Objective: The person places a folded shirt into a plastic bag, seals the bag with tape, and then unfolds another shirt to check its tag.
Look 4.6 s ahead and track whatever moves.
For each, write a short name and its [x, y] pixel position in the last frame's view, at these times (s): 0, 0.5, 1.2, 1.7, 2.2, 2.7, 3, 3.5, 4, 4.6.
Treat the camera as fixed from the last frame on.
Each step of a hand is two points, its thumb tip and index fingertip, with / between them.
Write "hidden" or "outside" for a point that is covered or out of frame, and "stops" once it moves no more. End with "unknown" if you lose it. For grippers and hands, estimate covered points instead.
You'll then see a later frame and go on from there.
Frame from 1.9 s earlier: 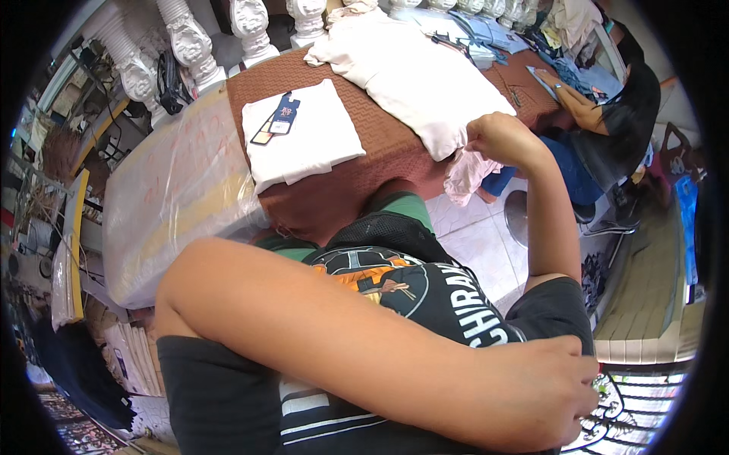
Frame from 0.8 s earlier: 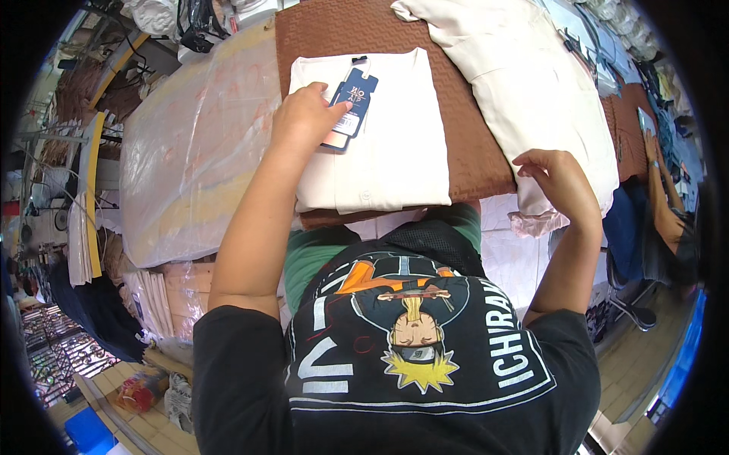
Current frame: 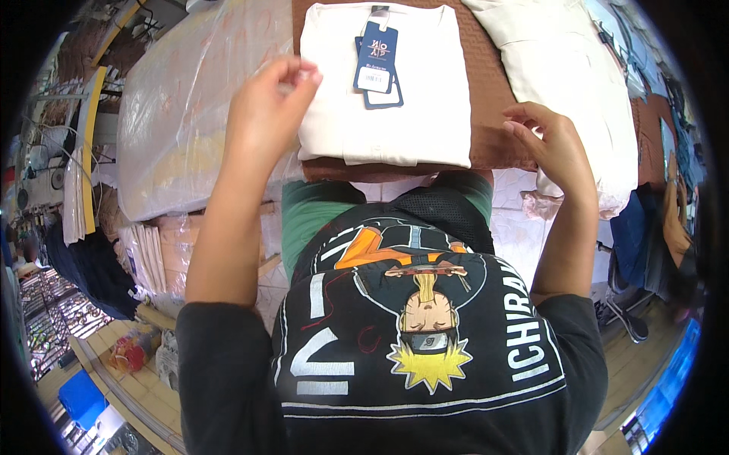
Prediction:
left hand: [323, 82]/[315, 76] [365, 144]/[394, 161] [377, 133]/[391, 136] [313, 127]/[337, 136] [276, 165]/[304, 171] [301, 145]/[307, 145] [280, 142]/[282, 135] [321, 60]/[313, 66] [315, 62]/[318, 65] [165, 217]/[161, 216]
right hand: [510, 127]/[511, 118] [416, 10]/[417, 2] [381, 15]/[381, 10] [382, 15]/[381, 8] outside [573, 9]/[548, 12] [439, 42]/[429, 44] [473, 54]/[477, 61] [455, 62]/[456, 68] outside

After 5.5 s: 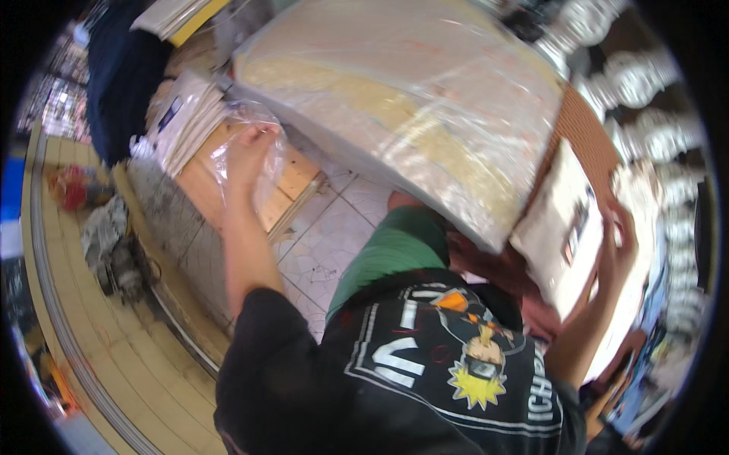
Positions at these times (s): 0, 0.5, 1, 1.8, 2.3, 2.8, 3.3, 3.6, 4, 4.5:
clear plastic bag: [248, 150] [638, 347] [642, 370] [549, 174] [538, 182] [618, 219] [603, 236] [587, 234] [518, 162] [425, 109]
left hand: [275, 133]/[274, 131] [625, 305]/[628, 285] [618, 289]/[620, 282] [568, 196]/[564, 152] [552, 127]/[546, 124] [618, 159]/[617, 137] [537, 323]/[598, 283] [584, 143]/[583, 68] [458, 15]/[452, 21] [380, 12]/[363, 15]
right hand: [608, 213]/[609, 202] [631, 328]/[633, 249] [694, 305]/[699, 276] [596, 177]/[567, 160] [544, 179]/[542, 164] [577, 131]/[560, 104] [612, 137]/[582, 93] [619, 135]/[580, 76] [577, 134]/[536, 95] [605, 219]/[579, 197]

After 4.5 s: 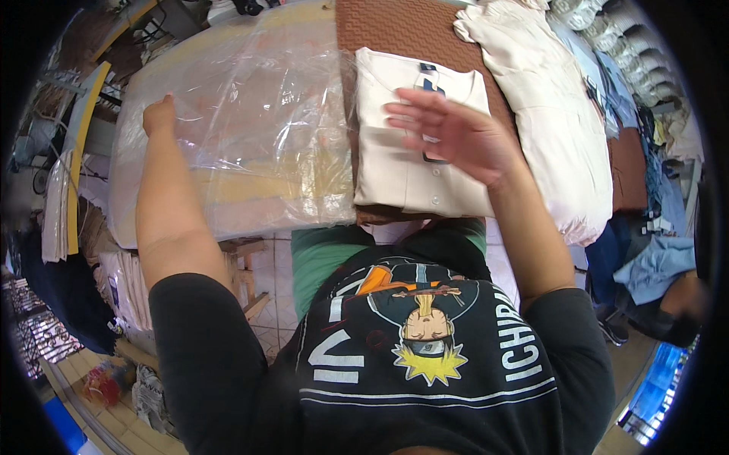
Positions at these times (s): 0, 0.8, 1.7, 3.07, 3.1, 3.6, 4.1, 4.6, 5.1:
folded cream shirt with blue hang tags: [421, 136] [416, 133] [408, 132] [415, 130] [416, 130] [412, 108] [411, 119] [397, 101] [391, 97]
clear plastic bag: [262, 131] [266, 139] [266, 140] [268, 142] [268, 141] [260, 131] [279, 135] [281, 120] [269, 128]
left hand: [172, 94]/[166, 105] [345, 157]/[332, 97] [290, 124]/[293, 118] [293, 110]/[302, 102] [293, 111]/[302, 102] [303, 112]/[303, 100] [348, 120]/[331, 96] [358, 119]/[338, 96] [332, 158]/[299, 107]
right hand: [441, 91]/[399, 97] [496, 185]/[478, 196] [461, 187]/[453, 179] [350, 183]/[344, 167] [351, 179]/[345, 167] [319, 117]/[319, 100] [440, 200]/[418, 171] [380, 164]/[370, 144] [364, 146]/[346, 114]

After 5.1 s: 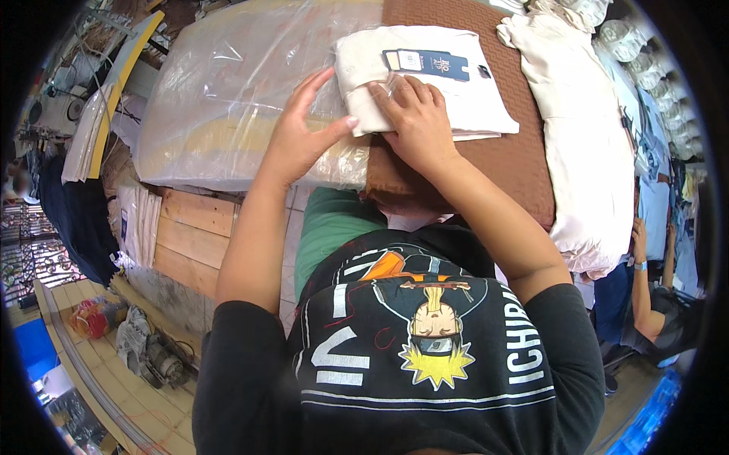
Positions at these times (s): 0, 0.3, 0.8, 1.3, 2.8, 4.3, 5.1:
folded cream shirt with blue hang tags: [421, 82] [418, 83] [415, 78] [414, 76] [382, 93] [353, 98] [320, 89]
clear plastic bag: [298, 85] [293, 93] [288, 84] [286, 80] [313, 49] [318, 43] [306, 42]
left hand: [352, 121]/[330, 72] [342, 135]/[332, 116] [334, 117]/[330, 113] [346, 115]/[340, 111] [383, 69]/[380, 50] [341, 85]/[350, 50] [270, 103]/[270, 89]
right hand: [387, 121]/[374, 87] [378, 134]/[365, 104] [366, 101]/[351, 78] [352, 101]/[345, 78] [415, 137]/[413, 143] [402, 92]/[411, 99] [377, 102]/[369, 99]

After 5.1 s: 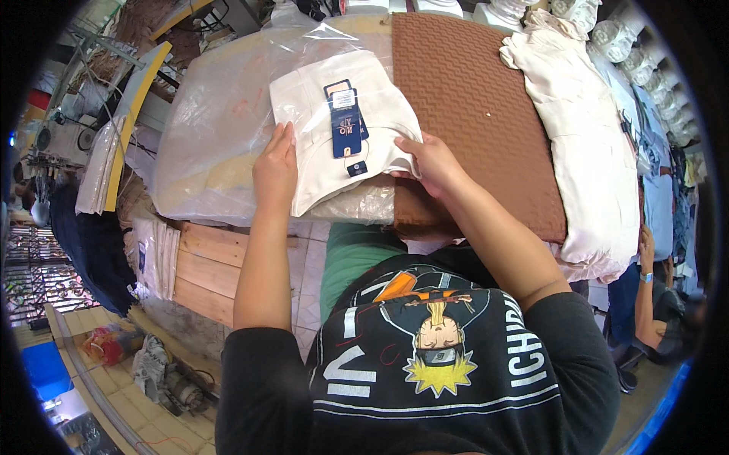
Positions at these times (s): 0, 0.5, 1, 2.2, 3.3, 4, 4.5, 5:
folded cream shirt with blue hang tags: [342, 125] [318, 113] [321, 118] [373, 129] [398, 163] [368, 130] [330, 112] [314, 102]
clear plastic bag: [325, 77] [303, 78] [316, 83] [375, 81] [373, 125] [353, 115] [324, 114] [311, 113]
left hand: [293, 140]/[292, 126] [333, 128]/[336, 97] [356, 109]/[358, 103] [435, 155]/[442, 136] [400, 167]/[411, 152] [380, 182]/[393, 162] [363, 183]/[371, 161] [365, 175]/[373, 152]
right hand: [397, 137]/[389, 133] [366, 128]/[359, 126] [368, 135]/[361, 131] [425, 151]/[415, 142] [430, 205]/[417, 201] [384, 178]/[377, 177] [353, 146]/[353, 155] [332, 131]/[332, 139]

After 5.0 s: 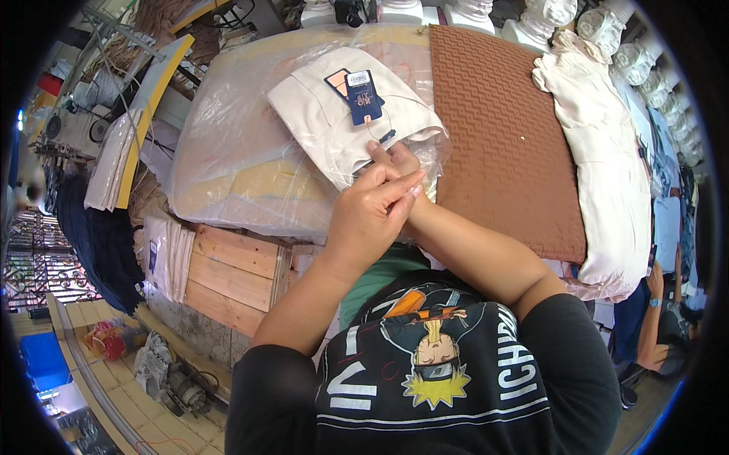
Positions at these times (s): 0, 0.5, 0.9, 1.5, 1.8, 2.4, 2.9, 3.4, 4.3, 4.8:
folded cream shirt with blue hang tags: [351, 111] [353, 117] [366, 128] [413, 157] [433, 171] [423, 166] [416, 168] [416, 164] [421, 165] [498, 60]
clear plastic bag: [359, 125] [368, 132] [381, 146] [438, 170] [458, 186] [442, 179] [437, 181] [437, 177] [444, 180] [515, 72]
left hand: [411, 194]/[421, 172] [421, 210]/[429, 188] [434, 221]/[440, 198] [519, 262]/[533, 228] [443, 142]/[439, 110] [466, 195]/[469, 148] [385, 86]/[373, 99] [377, 77]/[379, 85] [372, 84]/[367, 90] [360, 50]/[355, 31]
right hand: [369, 143]/[367, 150] [380, 165]/[379, 151] [452, 212]/[432, 184] [544, 161]/[532, 150] [550, 179]/[543, 173] [517, 156]/[527, 126] [471, 190]/[474, 153] [470, 193]/[473, 155] [535, 163]/[538, 164] [611, 171]/[616, 168]

